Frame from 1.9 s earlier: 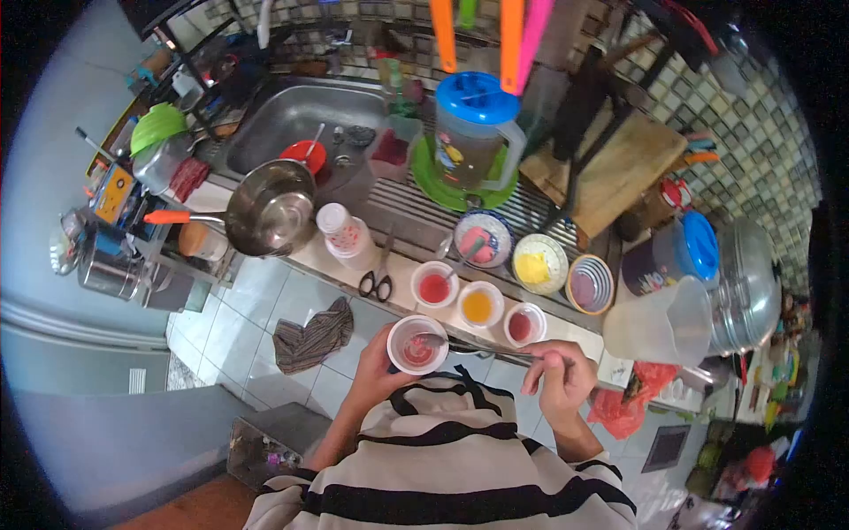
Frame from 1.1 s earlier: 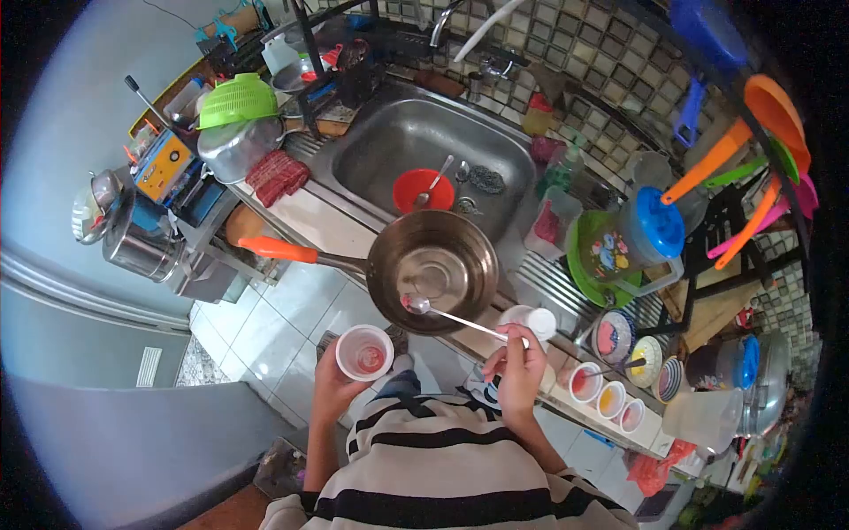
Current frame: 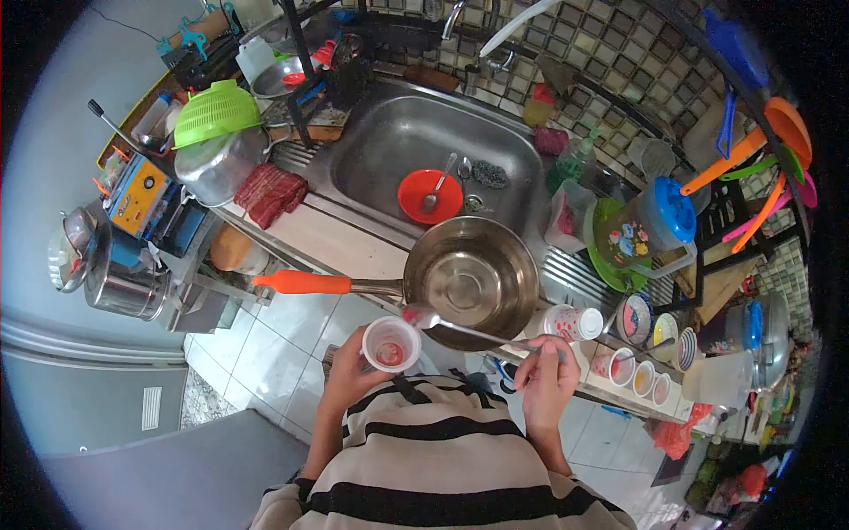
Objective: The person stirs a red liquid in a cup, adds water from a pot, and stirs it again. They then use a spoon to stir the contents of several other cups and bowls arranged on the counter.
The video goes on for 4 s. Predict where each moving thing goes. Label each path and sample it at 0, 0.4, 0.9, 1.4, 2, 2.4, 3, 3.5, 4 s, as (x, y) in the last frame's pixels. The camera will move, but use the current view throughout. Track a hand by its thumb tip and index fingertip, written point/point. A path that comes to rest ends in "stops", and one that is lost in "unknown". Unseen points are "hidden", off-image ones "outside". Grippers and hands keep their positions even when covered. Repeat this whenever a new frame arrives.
white plastic cup with red liquid: (391, 346) (399, 351) (390, 350) (400, 353) (409, 354) stops
long-handled metal spoon: (478, 333) (478, 348) (493, 331) (490, 333) (508, 331) (493, 331) (480, 354) (509, 325) (492, 333)
left hand: (399, 371)/(385, 329) (406, 375)/(393, 333) (396, 377)/(385, 333) (404, 377)/(394, 337) (413, 377)/(406, 337) stops
right hand: (548, 345)/(531, 345) (552, 356)/(540, 358) (544, 338)/(530, 340) (562, 340)/(545, 343) (571, 343)/(554, 341) (551, 331)/(537, 334) (543, 355)/(529, 358) (559, 333)/(544, 333) (564, 335)/(546, 338)

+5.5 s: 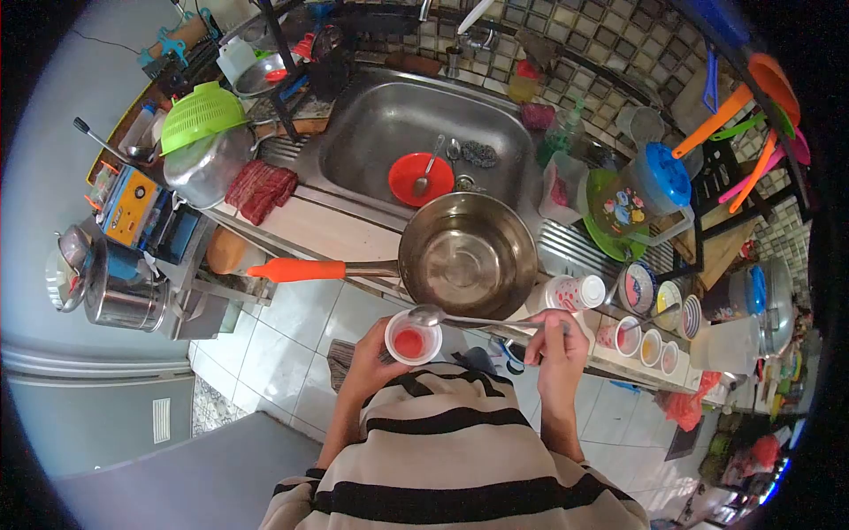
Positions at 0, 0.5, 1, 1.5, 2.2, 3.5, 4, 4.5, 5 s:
white plastic cup with red liquid: (413, 338) (410, 340) (409, 341) (419, 346) (420, 362) (399, 338) (399, 336) (411, 339) (412, 340)
long-handled metal spoon: (483, 321) (514, 301) (494, 305) (434, 365) (418, 375) (496, 303) (494, 304) (480, 325) (512, 300)
left hand: (419, 361)/(408, 322) (415, 363)/(404, 325) (413, 365)/(404, 326) (423, 369)/(414, 327) (419, 389)/(418, 342) (407, 364)/(397, 319) (405, 360)/(396, 319) (416, 362)/(407, 321) (415, 363)/(408, 324)
right hand: (555, 317)/(539, 322) (569, 305)/(555, 306) (561, 302)/(547, 305) (460, 388)/(455, 381) (433, 419)/(421, 412) (562, 307)/(546, 305) (550, 305)/(538, 305) (562, 319)/(545, 320) (572, 305)/(559, 304)

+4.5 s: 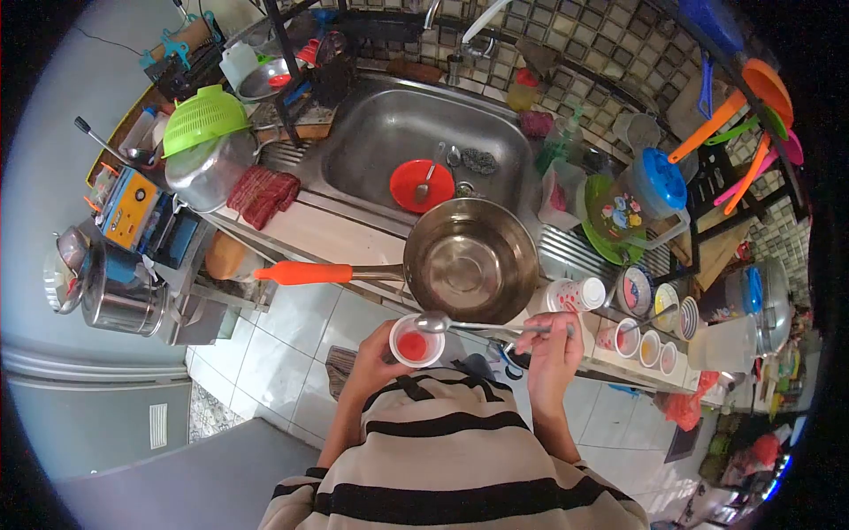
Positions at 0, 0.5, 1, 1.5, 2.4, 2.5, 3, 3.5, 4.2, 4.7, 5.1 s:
long-handled metal spoon: (486, 326) (515, 302) (497, 305) (486, 332) (493, 309) (493, 308) (495, 318) (498, 306) (488, 333) (500, 307) (497, 311)
right hand: (565, 319)/(549, 321) (574, 306)/(561, 305) (558, 296)/(549, 297) (554, 321)/(538, 322) (557, 303)/(548, 303) (564, 303)/(554, 306) (560, 327)/(546, 324) (548, 300)/(537, 303) (558, 331)/(540, 330) (555, 303)/(544, 304) (570, 306)/(557, 306)

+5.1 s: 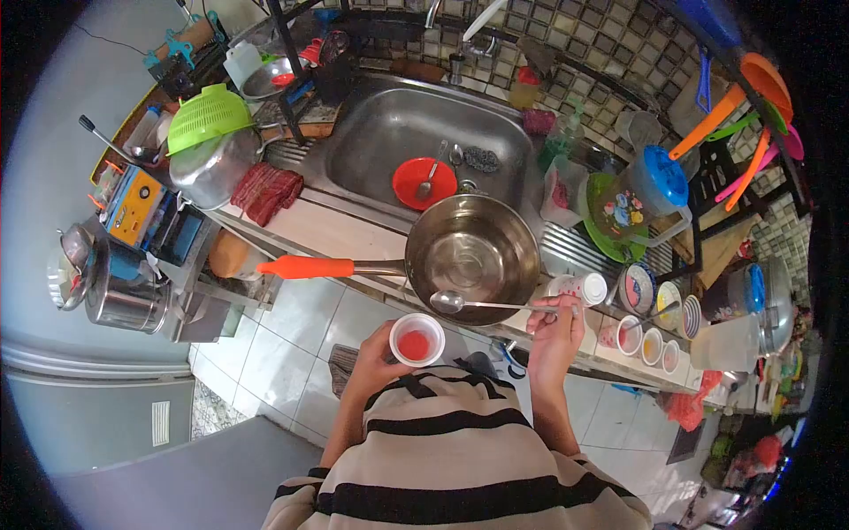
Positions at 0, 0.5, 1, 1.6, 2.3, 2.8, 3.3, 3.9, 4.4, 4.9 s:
right hand: (571, 301)/(558, 301) (583, 309)/(566, 310) (554, 293)/(545, 294) (566, 311)/(546, 312) (561, 294)/(551, 294) (571, 311)/(553, 310) (556, 295)/(545, 296) (567, 310)/(551, 309) (554, 295)/(545, 296) (560, 313)/(544, 316)

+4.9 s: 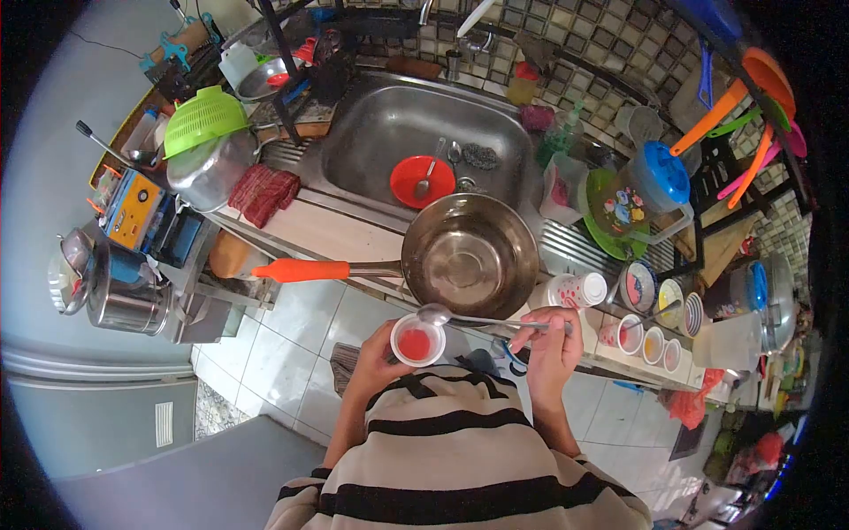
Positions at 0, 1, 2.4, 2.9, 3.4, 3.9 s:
long-handled metal spoon: (488, 321) (488, 318) (515, 298) (494, 301) (505, 306) (495, 301)
right hand: (559, 315)/(542, 318) (565, 307)/(547, 309) (571, 305)/(557, 305) (558, 297)/(549, 298) (574, 306)/(556, 306) (554, 294)/(545, 295)

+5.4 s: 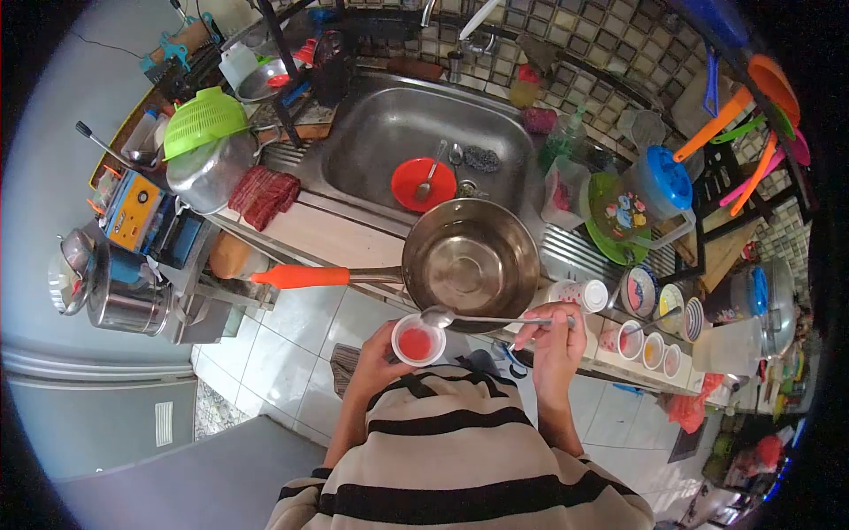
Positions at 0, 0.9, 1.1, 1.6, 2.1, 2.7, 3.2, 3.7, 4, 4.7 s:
long-handled metal spoon: (491, 319) (490, 322) (504, 312) (497, 305) (490, 327) (495, 308) (488, 331) (511, 302) (497, 307) (516, 298)

